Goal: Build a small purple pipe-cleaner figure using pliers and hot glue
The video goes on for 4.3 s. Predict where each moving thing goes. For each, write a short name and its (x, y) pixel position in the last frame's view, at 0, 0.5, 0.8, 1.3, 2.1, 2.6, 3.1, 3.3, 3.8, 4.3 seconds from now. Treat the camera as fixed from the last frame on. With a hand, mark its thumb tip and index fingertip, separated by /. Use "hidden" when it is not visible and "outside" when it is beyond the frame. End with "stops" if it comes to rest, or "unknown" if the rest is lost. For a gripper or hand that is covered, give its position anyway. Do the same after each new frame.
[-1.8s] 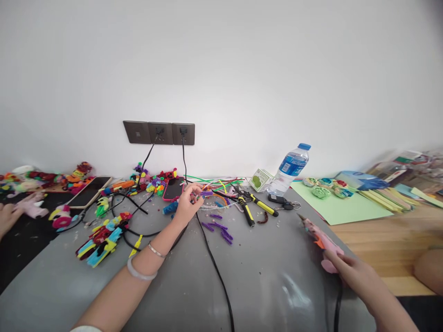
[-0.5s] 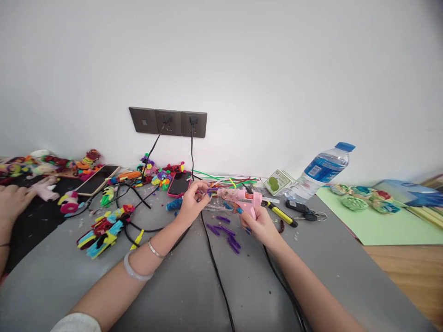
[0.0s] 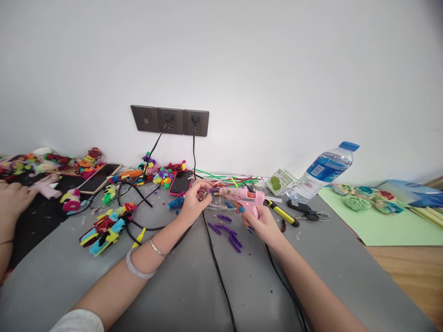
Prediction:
right hand: (236, 208)/(246, 222) (238, 209)/(252, 224) (239, 208)/(251, 222) (239, 206)/(251, 221) (242, 207)/(256, 220) (243, 205)/(254, 221) (240, 208)/(253, 222) (240, 208)/(253, 223) (240, 207)/(253, 221) (241, 207)/(257, 222)

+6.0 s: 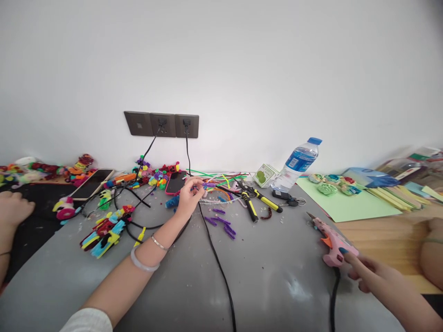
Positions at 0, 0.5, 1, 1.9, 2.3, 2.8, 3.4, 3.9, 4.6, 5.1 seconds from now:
short purple pipe-cleaner piece: (224, 220) (224, 220) (231, 219) (215, 177) (212, 182) (210, 183) stops
right hand: (341, 249)/(347, 269) (241, 228)/(239, 233) (236, 217)/(236, 222) (215, 177)/(217, 183) (213, 181)/(215, 186) (211, 183)/(214, 187) stops

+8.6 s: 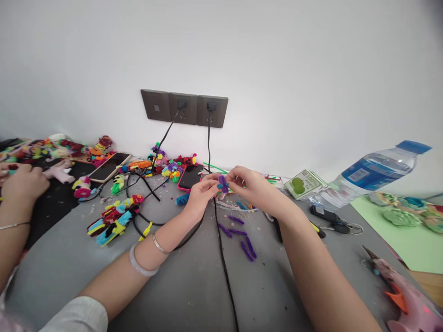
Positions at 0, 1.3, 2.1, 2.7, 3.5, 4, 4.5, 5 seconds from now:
short purple pipe-cleaner piece: (224, 185) (230, 194) (233, 192) (237, 192) (235, 194) (233, 192) stops
short purple pipe-cleaner piece: (223, 184) (231, 194) (234, 191) (239, 191) (236, 193) (234, 192) stops
left hand: (225, 185)/(224, 188) (231, 195)/(230, 194) (229, 195)/(233, 192) (232, 200)/(233, 188) (230, 198)/(232, 191) (227, 195)/(226, 190) stops
right hand: (229, 183)/(228, 187) (235, 194)/(237, 194) (239, 195)/(237, 190) (242, 196)/(239, 192) (239, 198)/(235, 196) (238, 196)/(236, 190) stops

